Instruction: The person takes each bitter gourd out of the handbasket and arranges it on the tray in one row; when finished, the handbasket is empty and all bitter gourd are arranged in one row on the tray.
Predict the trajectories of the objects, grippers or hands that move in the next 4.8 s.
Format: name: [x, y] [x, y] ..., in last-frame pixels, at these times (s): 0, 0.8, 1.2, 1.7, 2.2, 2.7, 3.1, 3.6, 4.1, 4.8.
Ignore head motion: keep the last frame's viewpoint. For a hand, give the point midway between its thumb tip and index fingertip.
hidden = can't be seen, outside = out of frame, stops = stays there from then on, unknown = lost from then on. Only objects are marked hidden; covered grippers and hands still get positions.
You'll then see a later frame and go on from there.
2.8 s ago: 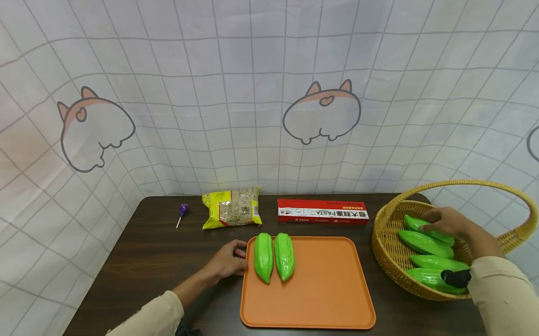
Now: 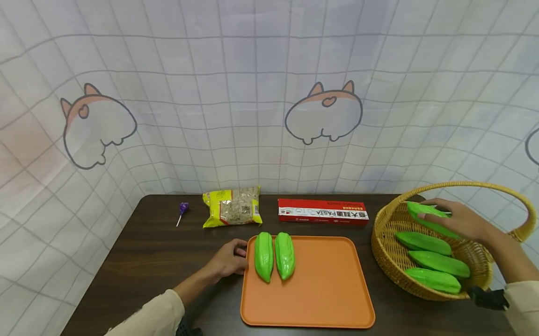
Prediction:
green bitter gourd: [434, 219] [432, 236] [431, 246] [406, 258] [372, 253] [349, 254] [338, 256] [324, 257] [318, 260] [308, 255]
right hand: [413, 208] [415, 223] [416, 231] [402, 252] [370, 240] [349, 242] [334, 237] [320, 238] [314, 238] [305, 234]

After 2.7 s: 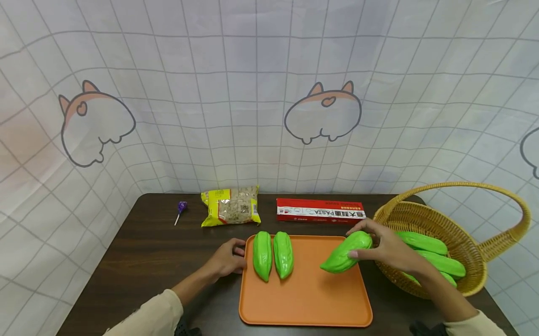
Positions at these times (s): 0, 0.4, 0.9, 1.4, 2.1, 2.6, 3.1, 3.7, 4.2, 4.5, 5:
green bitter gourd: [347, 253] [336, 255] [323, 256] [316, 259] [306, 254] [302, 254] [299, 256] stops
right hand: [347, 241] [332, 236] [319, 237] [313, 237] [303, 233] [300, 235] [297, 235] [296, 235] [296, 235] [303, 233] [316, 235]

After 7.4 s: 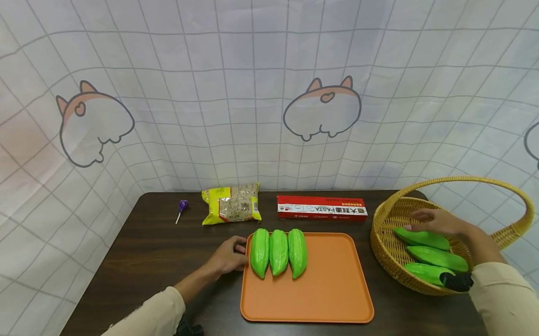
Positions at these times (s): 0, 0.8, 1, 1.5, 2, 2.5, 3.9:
green bitter gourd: [422, 239] [418, 238] [414, 237] [413, 237] [416, 232] [419, 228] [423, 229]
right hand: [402, 219] [404, 227] [404, 228] [404, 229] [405, 223] [406, 218] [415, 220]

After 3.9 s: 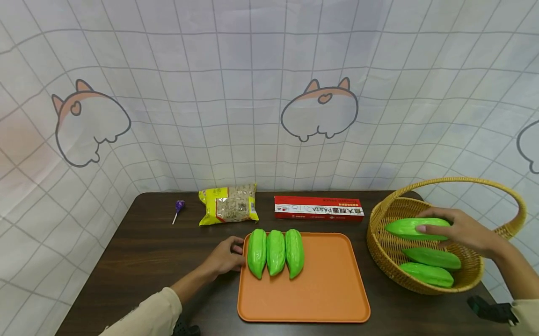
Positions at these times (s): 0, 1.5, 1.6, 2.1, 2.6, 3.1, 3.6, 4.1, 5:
green bitter gourd: [419, 229] [392, 241] [389, 242] [374, 243] [359, 244] [348, 245] [340, 248] [334, 252] [318, 256]
right hand: [411, 220] [391, 233] [388, 233] [372, 231] [358, 230] [346, 228] [335, 230] [323, 233] [309, 234]

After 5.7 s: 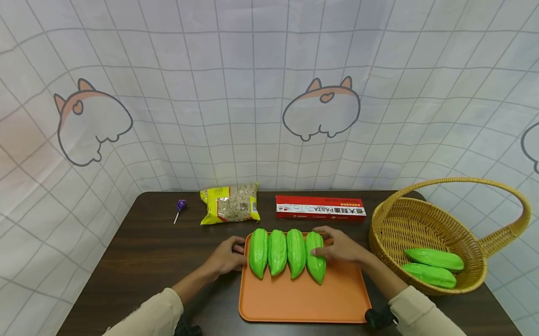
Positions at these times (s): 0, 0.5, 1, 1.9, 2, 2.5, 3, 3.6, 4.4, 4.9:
right hand: [310, 237] [310, 234] [309, 234] [318, 230] [320, 231] [344, 234] [384, 237] [400, 225] [413, 230] [413, 234]

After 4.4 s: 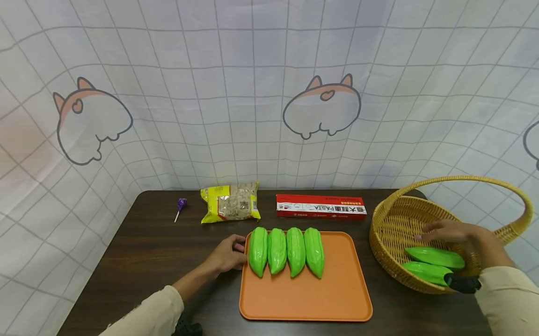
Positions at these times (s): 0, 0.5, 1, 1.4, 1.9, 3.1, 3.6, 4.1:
green bitter gourd: [435, 257] [429, 255] [419, 251] [411, 244] [405, 239] [404, 231] [407, 231] [411, 231]
right hand: [414, 229] [414, 233] [413, 238] [407, 231] [403, 227] [399, 215] [400, 213] [405, 212]

